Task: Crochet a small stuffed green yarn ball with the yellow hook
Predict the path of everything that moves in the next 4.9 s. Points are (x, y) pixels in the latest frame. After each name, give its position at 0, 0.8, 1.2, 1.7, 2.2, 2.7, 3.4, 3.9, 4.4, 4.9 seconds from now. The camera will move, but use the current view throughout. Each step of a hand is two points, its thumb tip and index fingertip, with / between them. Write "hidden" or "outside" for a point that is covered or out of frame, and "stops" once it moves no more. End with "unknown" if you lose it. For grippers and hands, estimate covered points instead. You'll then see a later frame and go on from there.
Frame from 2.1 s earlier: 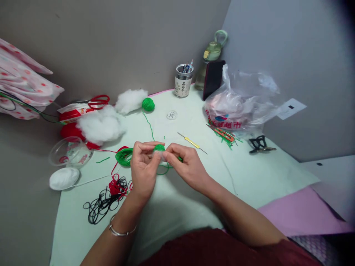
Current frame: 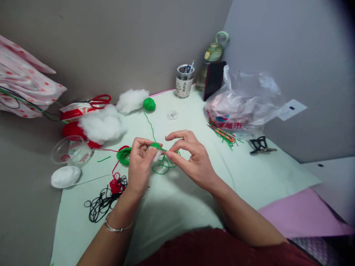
green crochet ball with white stuffing: (156, 151) (161, 151) (165, 149) (159, 151) (162, 150) (158, 151) (163, 147) (160, 148) stops
left hand: (158, 145)/(151, 144) (164, 147)/(162, 144) (169, 150)/(169, 141) (164, 151)/(161, 148) (165, 150)/(164, 143) (165, 148)/(160, 147) (166, 148)/(166, 138) (162, 147)/(162, 142) (165, 148)/(164, 145) (161, 147)/(163, 144)

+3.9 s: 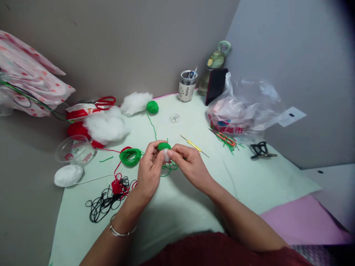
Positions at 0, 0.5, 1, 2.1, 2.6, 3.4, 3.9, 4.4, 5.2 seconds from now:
green crochet ball with white stuffing: (164, 150) (166, 150) (164, 150) (164, 151) (152, 147) (153, 149) (154, 150) (154, 149) (158, 150)
yellow crochet hook: (194, 146) (194, 146) (194, 146) (194, 146) (194, 146) (187, 156) (182, 169) stops
left hand: (167, 148)/(166, 144) (169, 150)/(168, 147) (166, 148)/(167, 146) (168, 150)/(171, 145) (156, 145)/(158, 141) (157, 146)/(159, 143) (158, 149)/(160, 144) (158, 148)/(160, 144) (161, 149)/(164, 144)
right hand: (167, 151)/(172, 163) (170, 155)/(173, 165) (166, 151)/(170, 163) (169, 154)/(170, 164) (169, 152)/(165, 156) (177, 147)/(172, 150) (165, 154)/(164, 165) (166, 154)/(164, 169) (167, 153)/(167, 166)

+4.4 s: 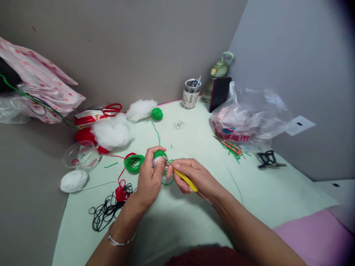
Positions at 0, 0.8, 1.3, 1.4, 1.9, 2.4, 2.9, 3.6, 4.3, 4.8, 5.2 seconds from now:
green crochet ball with white stuffing: (159, 157) (163, 158) (163, 158) (161, 157) (162, 158) (170, 156) (168, 157) (156, 154) (165, 157) (165, 159) (160, 156)
yellow crochet hook: (186, 180) (188, 181) (181, 180) (187, 182) (186, 161) (185, 166) (185, 163) (178, 164) (192, 180) (190, 183) (188, 187)
left hand: (163, 156)/(165, 152) (166, 157)/(169, 152) (166, 157)/(170, 155) (164, 155)/(167, 152) (163, 154)/(165, 151) (166, 151)/(173, 144) (172, 156)/(171, 146) (161, 152)/(161, 147) (169, 158)/(171, 151) (166, 158)/(171, 159) (161, 156)/(166, 151)
right hand: (171, 162)/(169, 178) (173, 162)/(172, 175) (168, 171)/(170, 181) (168, 171)/(169, 186) (171, 160)/(174, 159) (173, 154)/(178, 166) (172, 157)/(178, 171) (176, 160)/(178, 173) (174, 164)/(176, 175) (170, 171)/(172, 181) (168, 169)/(167, 181)

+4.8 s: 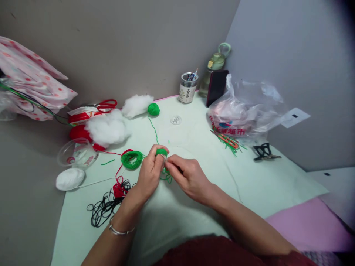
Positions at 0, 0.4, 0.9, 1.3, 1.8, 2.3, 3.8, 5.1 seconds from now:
green crochet ball with white stuffing: (161, 154) (156, 151) (143, 146) (150, 153) (161, 153) (169, 150) (160, 150) (146, 146)
yellow crochet hook: (187, 177) (184, 180) (190, 202) (199, 143) (193, 151) (185, 162) (187, 171) (188, 228)
left hand: (163, 153)/(167, 154) (157, 151)/(163, 145) (145, 146)/(149, 140) (151, 148)/(157, 148) (163, 151)/(168, 152) (170, 151)/(170, 140) (164, 150)/(163, 141) (147, 145)/(150, 139)
right hand: (167, 165)/(169, 175) (164, 163)/(163, 175) (172, 194)/(169, 210) (190, 135)/(186, 141) (162, 158)/(171, 169) (172, 146)/(179, 157) (169, 157)/(168, 170) (161, 232)/(168, 262)

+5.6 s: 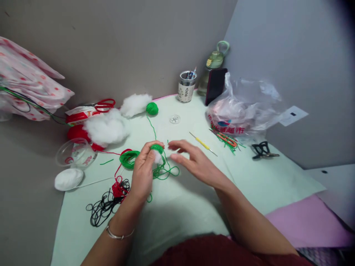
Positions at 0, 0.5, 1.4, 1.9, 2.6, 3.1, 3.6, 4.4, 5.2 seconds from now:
green crochet ball with white stuffing: (157, 152) (159, 152) (165, 154) (167, 153) (162, 156) (166, 154) (162, 154) (163, 154) (166, 153)
left hand: (156, 147)/(162, 147) (158, 150)/(163, 144) (166, 152)/(167, 148) unknown
right hand: (168, 155)/(167, 148) (176, 146)/(178, 153) (170, 157)/(174, 166) (169, 155)/(177, 164) (166, 162)/(169, 169) (171, 156)/(174, 163) (167, 161)/(169, 166) (168, 161)/(168, 167) (170, 153)/(176, 160)

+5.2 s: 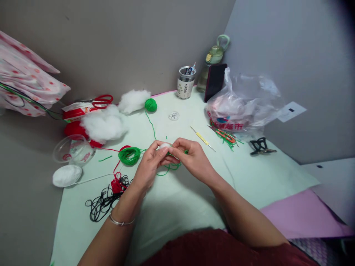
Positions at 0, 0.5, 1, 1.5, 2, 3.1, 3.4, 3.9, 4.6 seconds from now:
left hand: (171, 147)/(169, 149) (167, 148)/(160, 144) (169, 149)/(162, 144) (172, 152)/(167, 145) (172, 149)/(166, 146) (164, 148)/(159, 148) (167, 147)/(170, 144) (167, 148)/(165, 146) (166, 146)/(163, 141)
right hand: (169, 148)/(175, 156) (164, 156)/(167, 162) (170, 143)/(172, 147) (169, 149)/(174, 160) (168, 150)/(176, 160) (166, 159)/(171, 166) (167, 152)/(175, 159) (168, 157)/(170, 164) (166, 149)/(169, 158)

